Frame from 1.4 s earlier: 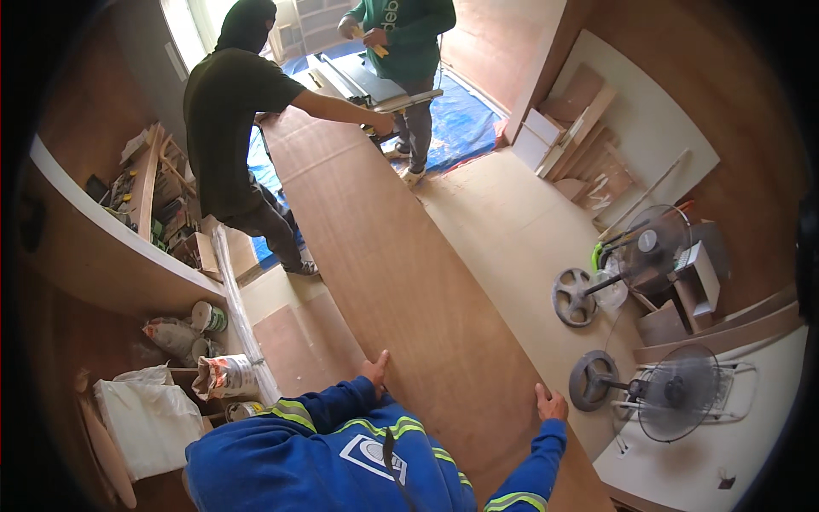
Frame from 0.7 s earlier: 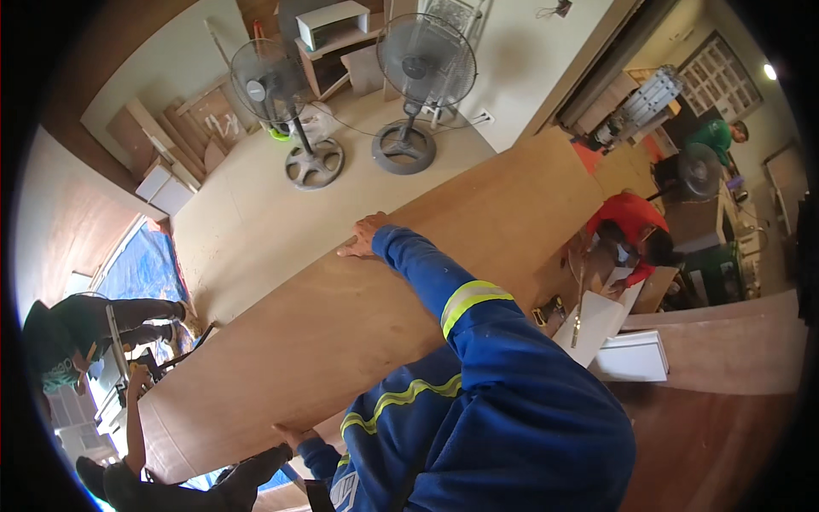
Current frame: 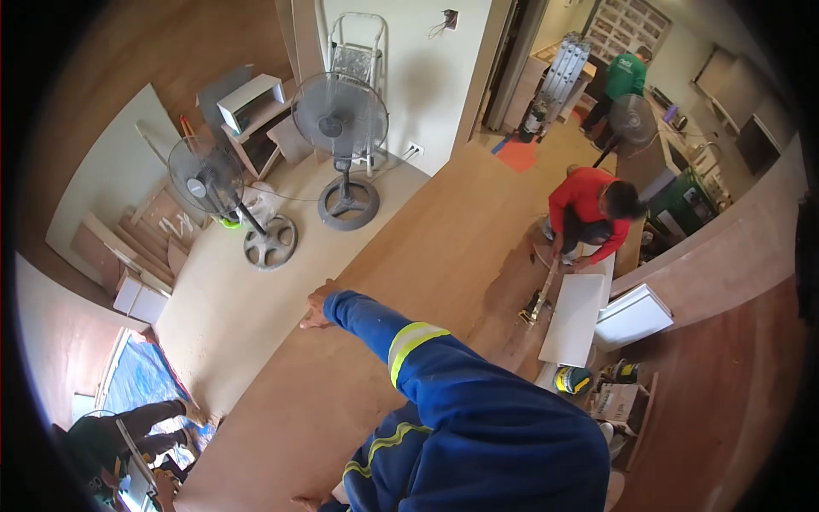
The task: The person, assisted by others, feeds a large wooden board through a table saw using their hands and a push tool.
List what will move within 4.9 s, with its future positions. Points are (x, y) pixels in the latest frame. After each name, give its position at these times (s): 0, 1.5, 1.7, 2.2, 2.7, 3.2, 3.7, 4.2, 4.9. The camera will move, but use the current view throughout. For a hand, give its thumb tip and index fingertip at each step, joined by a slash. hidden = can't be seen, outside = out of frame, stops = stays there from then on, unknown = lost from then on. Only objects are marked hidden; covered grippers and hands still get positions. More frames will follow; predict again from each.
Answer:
long brown plywood board: (335, 369) (307, 416) (307, 418) (309, 413) (304, 416) (326, 385) (331, 375) (332, 383) (326, 384)
right hand: (304, 328)/(320, 310) (310, 316)/(327, 296) (310, 314)/(326, 293) (309, 312)/(327, 293) (309, 316)/(327, 297) (304, 324)/(318, 302) stops

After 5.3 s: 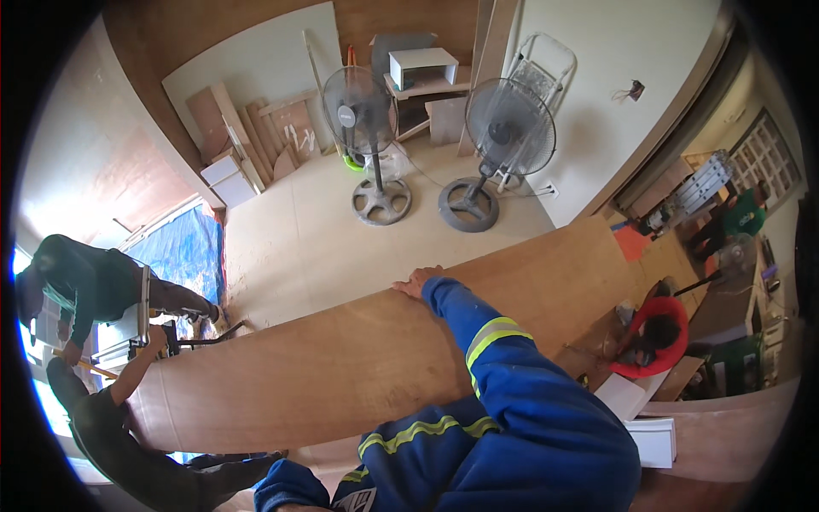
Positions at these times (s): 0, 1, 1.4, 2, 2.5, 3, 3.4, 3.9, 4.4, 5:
long brown plywood board: (381, 355) (396, 344) (379, 355) (379, 356) (370, 361) (381, 355) (374, 371) (339, 369) (319, 367) (295, 385)
left hand: outside (408, 477)/(412, 461) (396, 464)/(398, 452) outside outside/(377, 501) (409, 501)/(418, 489) (310, 445)/(299, 452) (301, 431)/(320, 418) (301, 428)/(329, 414) (330, 426)/(344, 416)
right hand: (394, 285)/(415, 284) (393, 285)/(413, 294) (392, 285)/(412, 291) (397, 286)/(420, 288) (409, 286)/(428, 287) (401, 286)/(421, 293) (396, 284)/(417, 275) (412, 276)/(438, 272) (406, 274)/(432, 268) (316, 313)/(344, 308)

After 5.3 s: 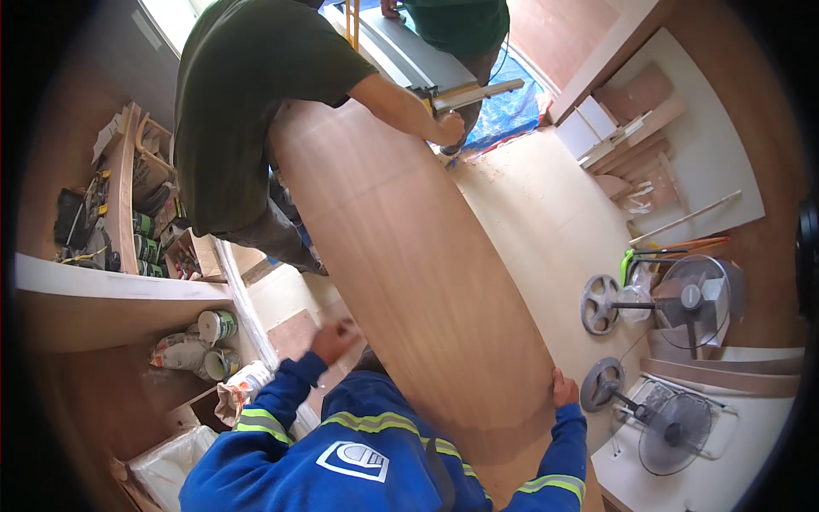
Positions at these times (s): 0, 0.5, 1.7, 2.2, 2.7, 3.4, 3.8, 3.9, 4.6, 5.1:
long brown plywood board: (450, 330) (450, 325) (464, 351) (442, 265) (468, 358) (462, 349) (447, 325) (445, 324) (439, 310) (437, 317)
left hand: (359, 335)/(349, 322) (343, 242)/(327, 239) (404, 309)/(407, 271) (587, 391)/(623, 389) (630, 229)/(662, 207) (362, 378)/(356, 371) (337, 356)/(332, 343) (337, 358)/(331, 345) (345, 355)/(339, 345) (350, 289)/(348, 285)

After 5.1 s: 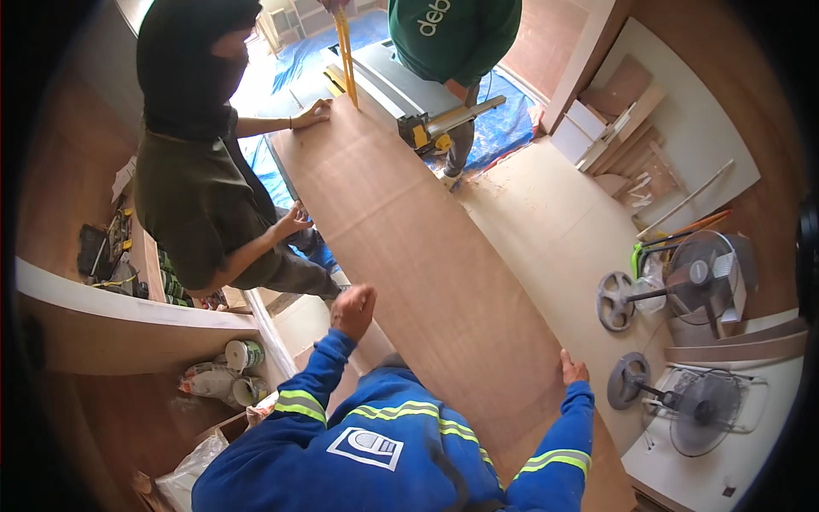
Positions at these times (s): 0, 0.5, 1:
long brown plywood board: (454, 323) (456, 308) (444, 296)
left hand: (371, 294)/(369, 291) (359, 184)/(347, 170) (361, 172)/(342, 159)
right hand: (563, 350)/(568, 368) (565, 354)/(571, 373) (568, 366)/(575, 383)

